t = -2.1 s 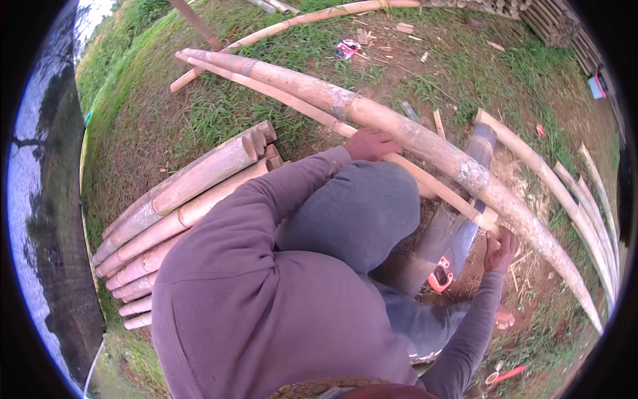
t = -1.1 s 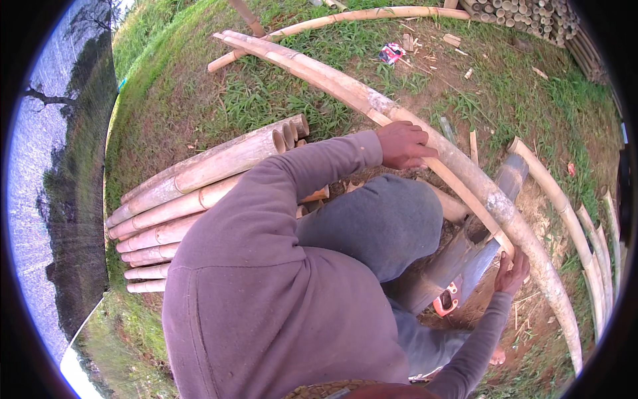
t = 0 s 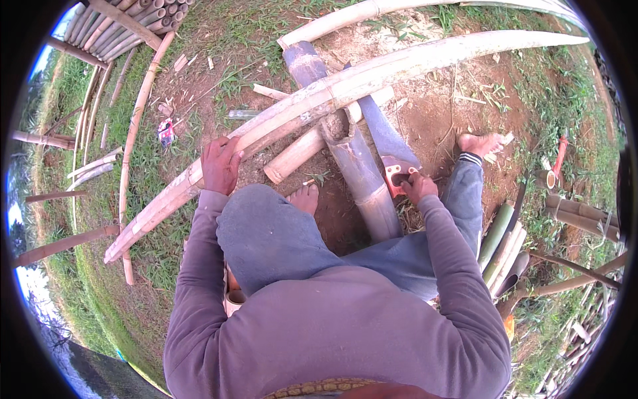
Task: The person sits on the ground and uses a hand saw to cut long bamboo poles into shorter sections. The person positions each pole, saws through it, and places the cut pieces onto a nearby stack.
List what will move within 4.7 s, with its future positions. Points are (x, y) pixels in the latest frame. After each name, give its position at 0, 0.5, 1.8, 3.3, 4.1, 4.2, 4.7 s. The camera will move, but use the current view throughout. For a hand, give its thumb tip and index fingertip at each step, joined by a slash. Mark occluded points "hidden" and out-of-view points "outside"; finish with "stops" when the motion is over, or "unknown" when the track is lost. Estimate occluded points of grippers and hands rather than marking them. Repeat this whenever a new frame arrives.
hand saw with orange handle: (389, 144) (390, 139) (441, 103) (483, 144) (440, 126) (427, 121) (373, 107)
thin flat bamboo strip: (239, 142) (245, 137) (249, 134) (186, 246) (344, 195) stops
left hand: (240, 153)/(237, 137) (235, 153)/(234, 134) (232, 154)/(231, 139) (225, 216)/(223, 198) (258, 150)/(255, 107) (246, 156)/(242, 116) (239, 158)/(226, 121)
right hand: (404, 184)/(411, 176) (399, 187)/(406, 174) (461, 145)/(466, 128) (483, 195)/(487, 186) (451, 178)/(456, 166) (442, 172)/(447, 159) (395, 172)/(416, 134)

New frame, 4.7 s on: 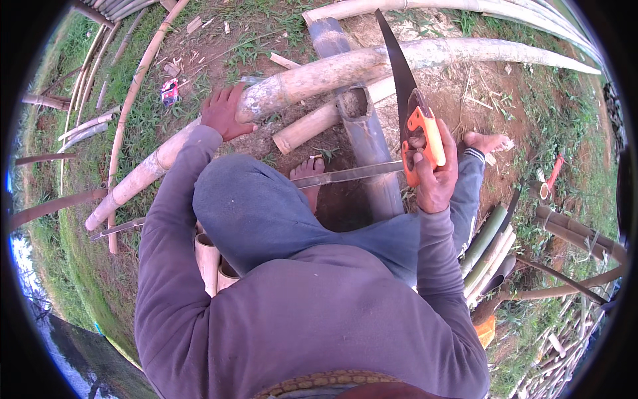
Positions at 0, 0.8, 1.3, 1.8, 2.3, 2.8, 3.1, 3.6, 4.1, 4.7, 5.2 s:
hand saw with orange handle: (407, 88) (398, 98) (395, 97) (391, 84) (396, 103) (384, 74) (391, 77) (380, 56) (381, 53) (398, 106) (397, 112)
left hand: (249, 123)/(242, 83) (363, 59)/(344, 54) (363, 58)/(342, 52) (366, 59)/(345, 51) (366, 61)/(347, 54) (299, 105)/(291, 69) (301, 102)/(294, 72) (302, 102)/(294, 73) (303, 102)/(297, 71) (301, 105)/(293, 74) (300, 104)/(292, 74)
right hand: (416, 153)/(438, 121) (418, 155)/(424, 139) (415, 154)/(423, 136) (411, 131)/(419, 115) (418, 159)/(426, 142) (401, 136)/(408, 121) (412, 132)/(414, 134) (399, 105)/(403, 107) (402, 96)/(405, 100) (413, 166)/(419, 164) (408, 169)/(416, 163)

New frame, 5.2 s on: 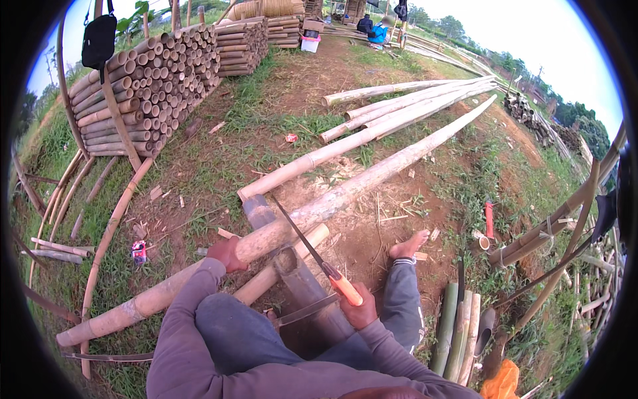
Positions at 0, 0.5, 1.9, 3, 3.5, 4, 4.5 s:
hand saw with orange handle: (317, 257) (317, 257) (318, 262) (316, 258) (316, 256) (299, 225) (303, 229)
right hand: (339, 296)/(344, 289) (339, 297)/(342, 292) (339, 301)/(342, 298) (337, 298)/(341, 295) (346, 292)/(347, 280) (323, 257)/(327, 245) (330, 263)/(333, 253)

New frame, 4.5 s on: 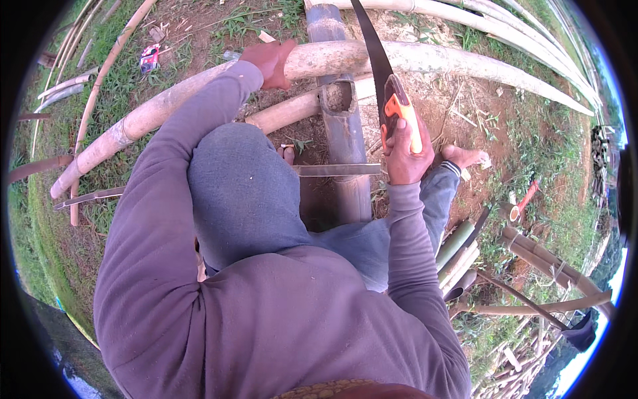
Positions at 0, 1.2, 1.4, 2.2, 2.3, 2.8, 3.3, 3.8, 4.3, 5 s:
hand saw with orange handle: (382, 70) (376, 59) (394, 142) (376, 45) (378, 63) (372, 45) (374, 44) (377, 58) (382, 85) (386, 71)
right hand: (397, 131)/(404, 120) (398, 111)/(404, 101) (410, 203)/(415, 184) (394, 95)/(398, 86) (395, 121)/(399, 110) (389, 95)/(395, 85) (391, 94)/(395, 87) (395, 115)/(397, 105) (399, 137)/(407, 124) (409, 122)/(413, 124)

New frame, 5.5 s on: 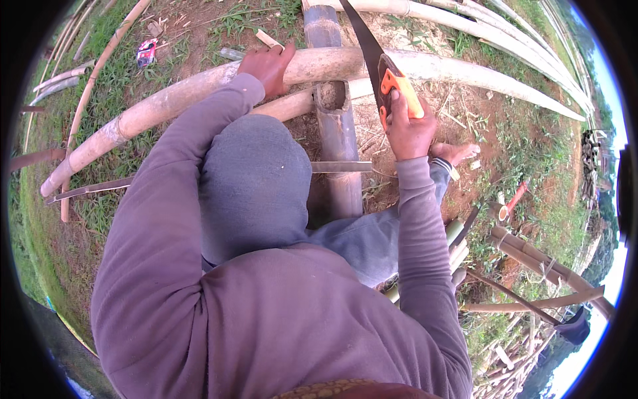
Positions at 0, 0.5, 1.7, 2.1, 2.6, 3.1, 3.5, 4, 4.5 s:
hand saw with orange handle: (374, 54) (379, 83) (380, 121) (375, 68) (372, 59) (373, 75) (377, 113) (384, 111) (386, 124)
left hand: (280, 82)/(289, 47) (282, 85)/(290, 49) (287, 84)/(289, 51) (289, 80)/(294, 46) (291, 79)/(294, 48) (286, 81)/(293, 48) (287, 84)/(294, 51) (291, 93)/(292, 62) (292, 94)/(294, 66)
right hand: (391, 98)/(392, 101) (395, 144)/(398, 145) (392, 180)/(402, 165) (383, 124)/(393, 112) (384, 109)/(394, 96) (385, 125)/(396, 112) (390, 178)/(398, 160) (396, 163)/(409, 147) (399, 177)/(408, 160)

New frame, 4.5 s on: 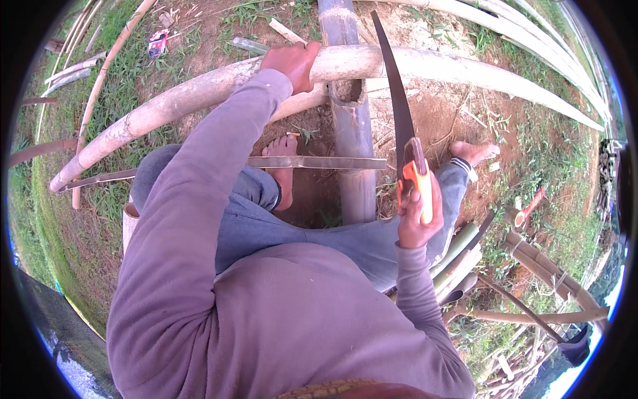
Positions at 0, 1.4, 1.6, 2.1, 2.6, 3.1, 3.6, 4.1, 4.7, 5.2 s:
hand saw with orange handle: (403, 118) (403, 142) (399, 87) (389, 70) (399, 81) (388, 40) (386, 27) (389, 28) (404, 95) (395, 46)
long thick bamboo pole: (385, 62) (383, 60) (387, 59) (374, 41) (378, 40) (381, 39) (381, 38) (384, 43) (381, 44) (385, 50)
left hand: (305, 84)/(307, 55) (305, 80)/(306, 52) (308, 82)/(310, 48) (301, 60)/(304, 28) (308, 61)/(311, 31) (312, 56)/(313, 26) (312, 54)/(313, 25) (314, 62)/(316, 35) (309, 57)/(309, 25) (311, 70)/(310, 40)
right hand: (415, 176)/(425, 158) (415, 205)/(424, 185) (413, 152)/(424, 136) (397, 130)/(410, 113) (419, 154)/(429, 136) (406, 96)/(416, 85) (406, 68)/(413, 59) (414, 71)/(419, 65) (425, 162)/(433, 145) (421, 103)/(426, 91)

